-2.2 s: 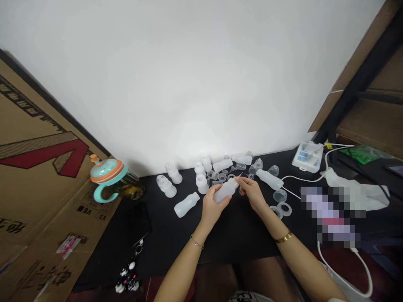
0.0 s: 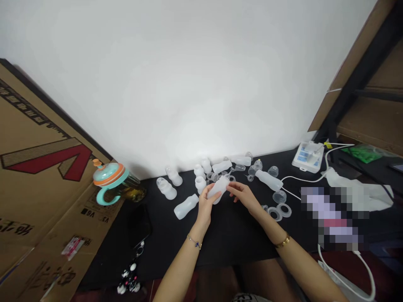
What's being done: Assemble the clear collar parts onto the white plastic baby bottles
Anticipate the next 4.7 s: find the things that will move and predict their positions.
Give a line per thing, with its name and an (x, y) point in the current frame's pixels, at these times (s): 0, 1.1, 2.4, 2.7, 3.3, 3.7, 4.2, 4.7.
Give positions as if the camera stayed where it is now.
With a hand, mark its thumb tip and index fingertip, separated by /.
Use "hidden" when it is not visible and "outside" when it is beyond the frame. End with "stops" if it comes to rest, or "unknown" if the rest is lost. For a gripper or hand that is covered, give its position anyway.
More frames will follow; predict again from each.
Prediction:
clear dome bottle cap: hidden hidden hidden hidden (231, 179) (236, 174) (237, 173) (241, 165)
left hand: (221, 191)/(216, 184) (222, 191)/(220, 186) (225, 197)/(219, 187) (218, 191)/(212, 184) (215, 189)/(210, 183) (219, 189)/(219, 185) (223, 192)/(223, 188) (223, 192)/(222, 188)
right hand: (226, 187)/(225, 186) (239, 177)/(237, 175) unknown

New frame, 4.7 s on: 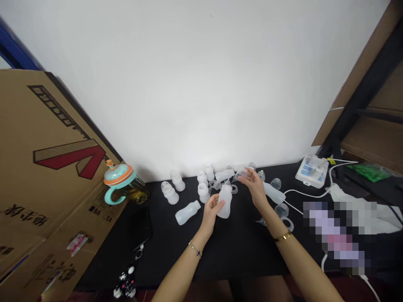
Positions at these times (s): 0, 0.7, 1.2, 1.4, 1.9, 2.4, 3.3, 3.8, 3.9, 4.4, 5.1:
clear dome bottle cap: (243, 174) (243, 179) (239, 180) (236, 182) (233, 183) (232, 184) (230, 185) (230, 185) (229, 185) (229, 185) (231, 189)
left hand: (225, 200)/(224, 197) (228, 205)/(224, 197) (224, 201)/(220, 195) (224, 201)/(219, 194) (223, 200)/(218, 193) (223, 200)/(218, 194) (221, 199)/(217, 194) (222, 200)/(217, 194) (221, 200)/(217, 194) (221, 198)/(217, 194) (215, 193)/(220, 194)
right hand: (239, 177)/(243, 169) (245, 177)/(243, 178) (241, 180)/(239, 179) (237, 182)/(236, 179) (234, 185)/(233, 181) (233, 186)/(231, 183) (231, 187)/(229, 185) (230, 187)/(229, 185) (230, 188)/(229, 186) (229, 190)/(229, 178) (228, 190)/(229, 183)

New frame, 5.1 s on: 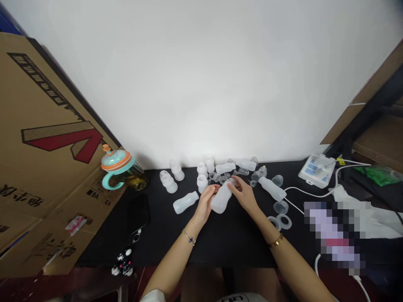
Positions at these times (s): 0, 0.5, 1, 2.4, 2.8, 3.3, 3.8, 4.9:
clear dome bottle cap: (231, 183) hidden hidden (221, 181) stops
left hand: (214, 186)/(219, 187) (212, 191)/(221, 181) (217, 205)/(222, 179) (224, 216)/(214, 174) (225, 223)/(213, 175) (226, 221)/(212, 175) (227, 220)/(213, 175) (228, 221)/(219, 179)
right hand: (228, 184)/(230, 177) (228, 183)/(227, 182) (228, 182)/(227, 183) (226, 215)/(222, 176) (227, 217)/(221, 177) (227, 217)/(221, 178) (228, 217)/(221, 178) (228, 218)/(220, 183)

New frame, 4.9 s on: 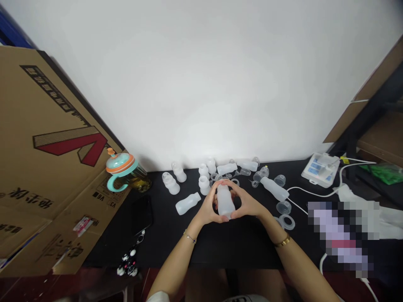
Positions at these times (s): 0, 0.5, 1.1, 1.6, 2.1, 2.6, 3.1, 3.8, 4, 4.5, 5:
white plastic baby bottle: (225, 201) (225, 202) (230, 203) (232, 206) (233, 205) (231, 194) (233, 192) (228, 197) (223, 198) (182, 180) (185, 183)
clear dome bottle cap: (222, 185) (222, 185) (222, 184) (224, 185) (226, 184) (228, 179) (237, 177) (228, 180) (223, 184) (173, 175) (182, 175)
left hand: (230, 221)/(221, 179) (229, 223)/(220, 180) (237, 227)/(221, 181) (238, 230)/(224, 182) (238, 233)/(222, 181) (235, 209)/(219, 178) (232, 203)/(221, 180) (229, 201)/(221, 182) (227, 199)/(223, 189) (185, 180)/(176, 176) (188, 183)/(183, 179)
right hand: (230, 218)/(221, 184) (230, 221)/(221, 185) (231, 186)/(224, 178) (228, 186)/(224, 190) (228, 188)/(226, 191) (228, 187)/(232, 181) (238, 178)/(236, 178) (229, 187)/(227, 182) (226, 193)/(223, 184) (231, 183)/(227, 182) (231, 183)/(226, 183)

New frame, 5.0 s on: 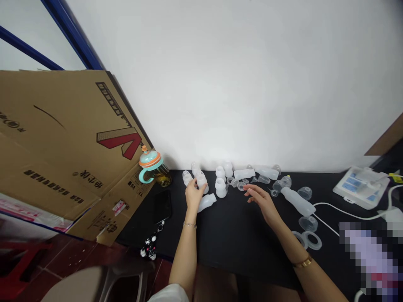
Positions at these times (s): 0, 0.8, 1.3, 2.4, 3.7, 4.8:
left hand: (205, 184)/(200, 179) (213, 187)/(210, 190) (212, 187)/(209, 183) (236, 213)/(232, 219) (237, 210)/(232, 217) (238, 209)/(232, 217)
right hand: (248, 189)/(243, 187) (242, 194)/(239, 193) (241, 196)/(239, 194) (245, 212)/(244, 212) (247, 207)/(246, 208) (280, 193)/(270, 188)

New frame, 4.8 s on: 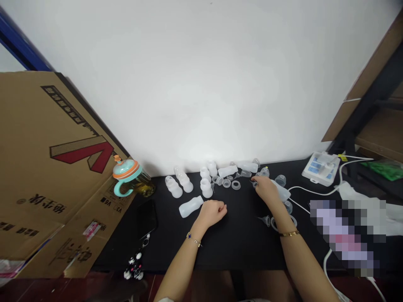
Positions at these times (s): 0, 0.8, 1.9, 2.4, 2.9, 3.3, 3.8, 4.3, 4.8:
clear silicone nipple: (255, 184) (229, 193) (225, 194) stops
left hand: (224, 206)/(220, 215) (225, 200)/(224, 202) (222, 197)/(221, 199) stops
right hand: (260, 184)/(252, 180) (232, 193)/(231, 186) (228, 196)/(228, 193) (227, 197)/(227, 196) (234, 191)/(231, 188) (239, 194)/(235, 185) (233, 187)/(233, 189) (239, 178)/(232, 183) (231, 192)/(228, 182)

